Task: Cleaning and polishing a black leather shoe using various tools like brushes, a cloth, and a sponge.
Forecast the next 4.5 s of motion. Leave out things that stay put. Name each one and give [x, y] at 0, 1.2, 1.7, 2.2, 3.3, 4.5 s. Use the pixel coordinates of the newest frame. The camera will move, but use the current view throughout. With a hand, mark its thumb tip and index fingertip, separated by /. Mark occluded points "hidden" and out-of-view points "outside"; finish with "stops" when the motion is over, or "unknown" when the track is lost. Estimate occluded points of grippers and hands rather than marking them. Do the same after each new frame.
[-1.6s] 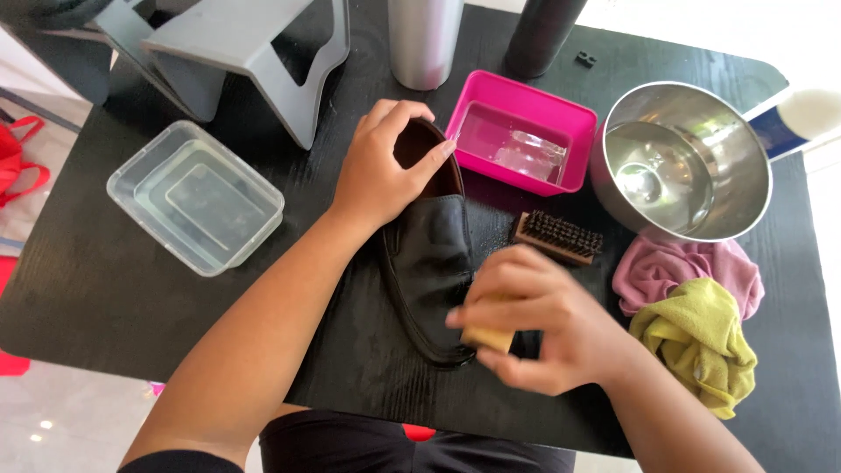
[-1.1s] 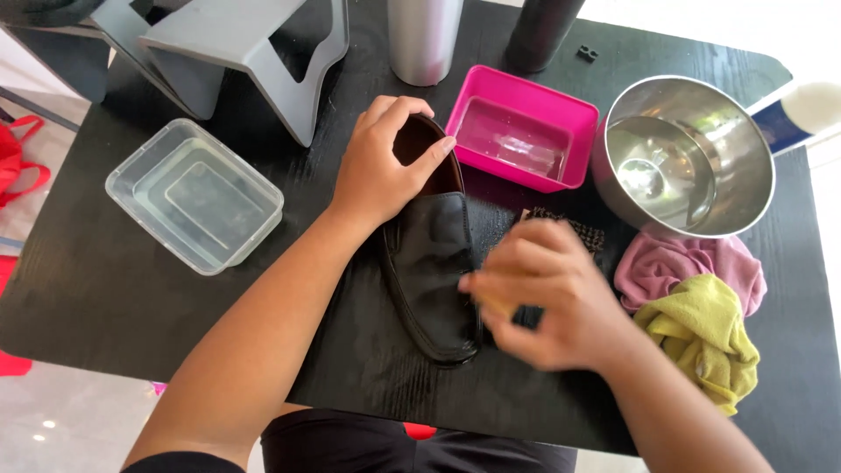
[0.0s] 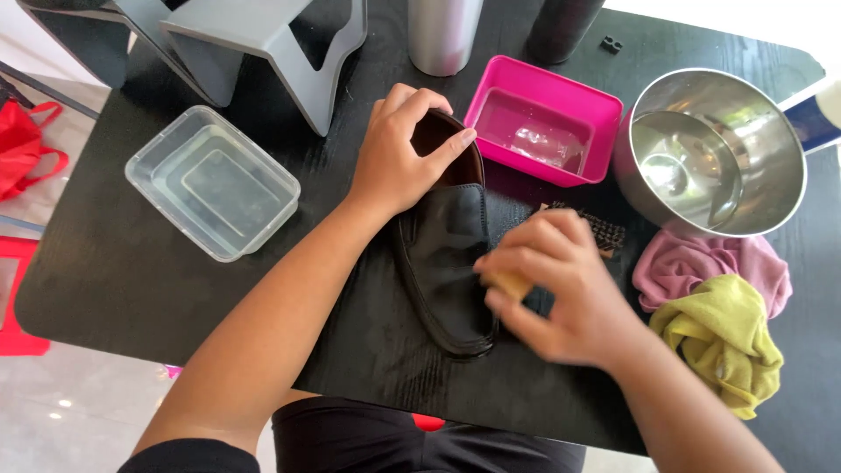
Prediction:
wooden brush with blue bristles: [515, 276] [497, 311] [518, 295] [497, 321] [506, 311] [536, 314]
right hand: [488, 303]/[475, 282] [477, 325]/[460, 315] [491, 309]/[478, 294] [472, 346]/[458, 332] [472, 334]/[460, 316] [520, 351]/[489, 321]

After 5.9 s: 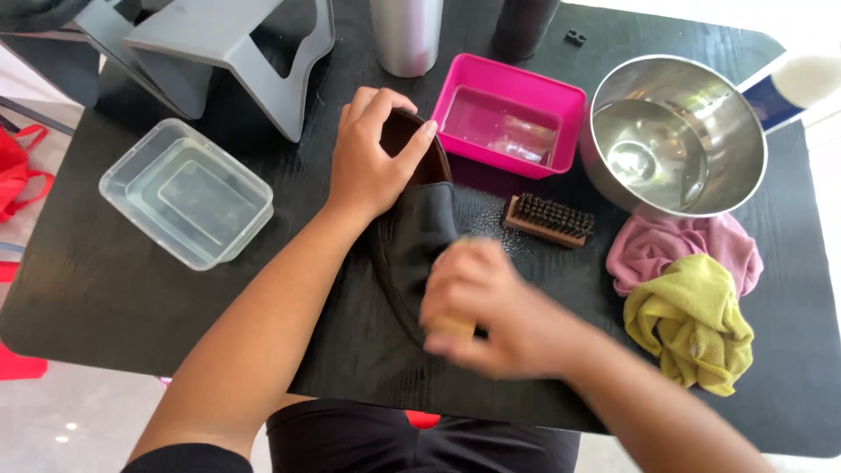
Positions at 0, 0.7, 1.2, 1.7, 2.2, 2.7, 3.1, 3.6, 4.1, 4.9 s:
wooden brush with blue bristles: [460, 310] [456, 307] [484, 265] [455, 329] [483, 264] [476, 310] [456, 335] [478, 284] [480, 295] [453, 327]
right hand: [430, 345]/[431, 324] [447, 334]/[430, 316] [461, 299]/[449, 275] [449, 361]/[429, 340] [455, 303]/[447, 278] [453, 336]/[434, 312] [449, 367]/[425, 340] [448, 309]/[438, 297] [450, 316]/[441, 292] [444, 374]/[428, 335]

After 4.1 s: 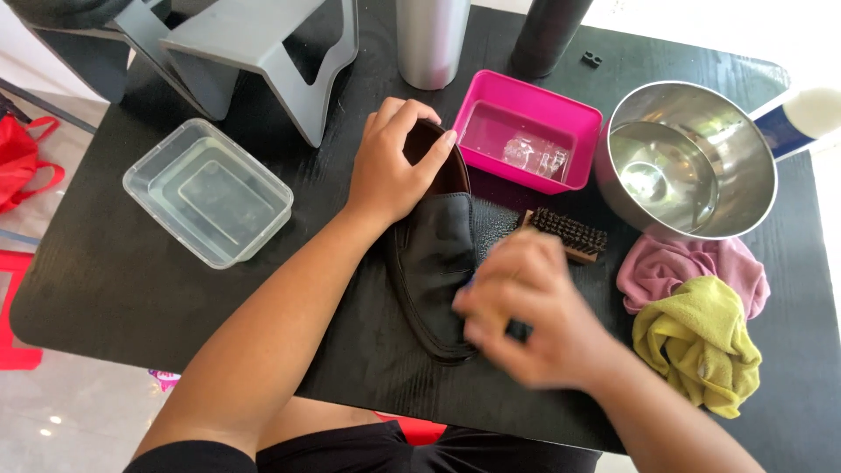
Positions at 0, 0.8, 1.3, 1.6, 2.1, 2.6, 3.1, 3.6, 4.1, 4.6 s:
wooden brush with blue bristles: [499, 306] [471, 337] [509, 267] [499, 294] [497, 301] [498, 308] [519, 307] [504, 307] [516, 316] [514, 284]
right hand: [469, 325]/[460, 301] [460, 383]/[446, 343] [469, 306]/[472, 272] [466, 344]/[460, 297] [470, 356]/[463, 298] [469, 341]/[452, 312] [489, 323]/[473, 309] [478, 329]/[465, 320] [488, 338]/[473, 324] [486, 310]/[475, 301]

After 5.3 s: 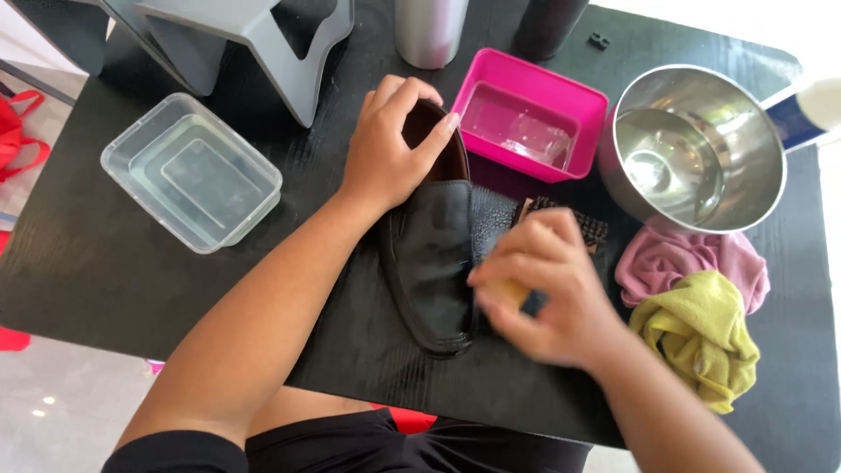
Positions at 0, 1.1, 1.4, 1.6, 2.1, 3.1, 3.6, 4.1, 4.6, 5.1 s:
wooden brush with blue bristles: [513, 281] [508, 276] [514, 269] [640, 210] [759, 109] [689, 153] [690, 159] [762, 117] [677, 160] [742, 125]
right hand: [476, 299]/[467, 290] [469, 291]/[463, 280] [481, 274]/[480, 262] [703, 241]/[649, 216] [743, 132]/[766, 108] [671, 172]/[705, 123] [671, 167]/[705, 132] [725, 126]/[772, 91] [659, 169]/[683, 138] [722, 131]/[761, 99]

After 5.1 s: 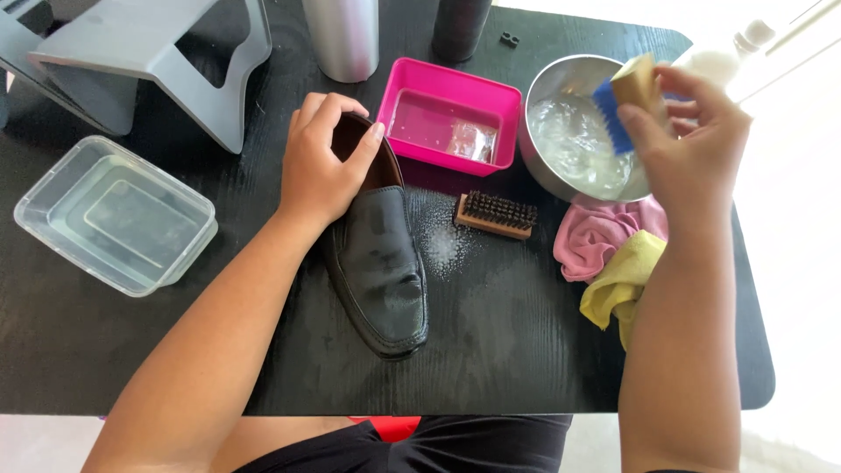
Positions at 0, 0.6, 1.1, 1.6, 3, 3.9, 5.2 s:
wooden brush with blue bristles: [632, 102] [701, 82] [720, 77] [632, 121] [647, 116] [617, 124] [632, 123]
clear plastic container: [116, 215] [116, 215] [116, 215] [116, 215] [116, 215] [116, 215] [157, 212]
left hand: [375, 128]/[365, 121] [374, 128]/[365, 121] [374, 129]/[364, 121] [373, 129]/[365, 121] [371, 132]/[363, 121] [294, 119]/[251, 61] [70, 203]/[67, 185]
right hand: [617, 110]/[643, 78] [682, 90]/[712, 67] [703, 112]/[732, 83] [663, 132]/[666, 104] [667, 140]/[672, 109] [611, 143]/[643, 91] [619, 134]/[660, 89]

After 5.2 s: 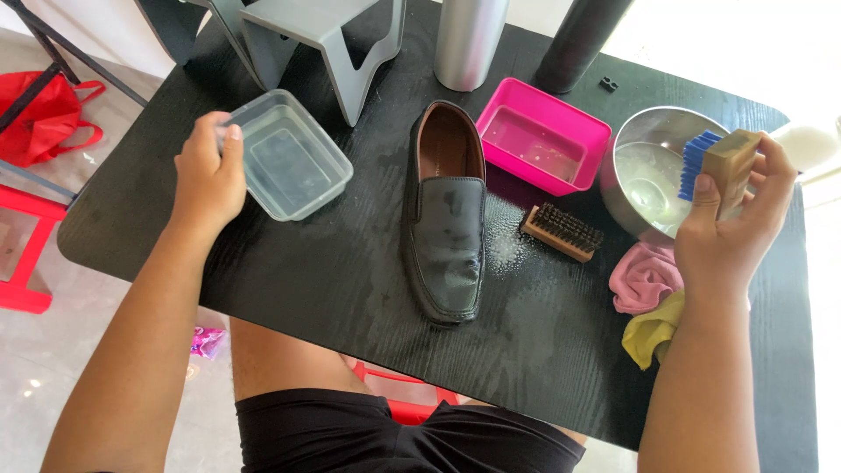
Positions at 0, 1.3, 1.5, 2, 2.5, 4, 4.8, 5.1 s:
wooden brush with blue bristles: [721, 168] [711, 170] [728, 166] [708, 173] [701, 172] [688, 173] [679, 175] [680, 175]
black leather loafer: [445, 214] [445, 214] [445, 214] [445, 214] [448, 212] [469, 303] stops
clear plastic container: [284, 155] [362, 178] [363, 177] [371, 176] [371, 176] [366, 175] [395, 141] [406, 132]
left hand: [232, 130]/[228, 118] [315, 125]/[324, 128] [321, 121]/[326, 125] [392, 183]/[366, 138] [448, 322]/[466, 281] [363, 241]/[317, 188] [372, 196]/[353, 142] [381, 183]/[365, 131]
right hand: [706, 177]/[757, 141] [697, 184]/[748, 141] [712, 182]/[764, 142] [700, 186]/[743, 142] [694, 188]/[731, 142] [679, 190]/[716, 142] [670, 192]/[707, 145] [671, 192]/[708, 145]

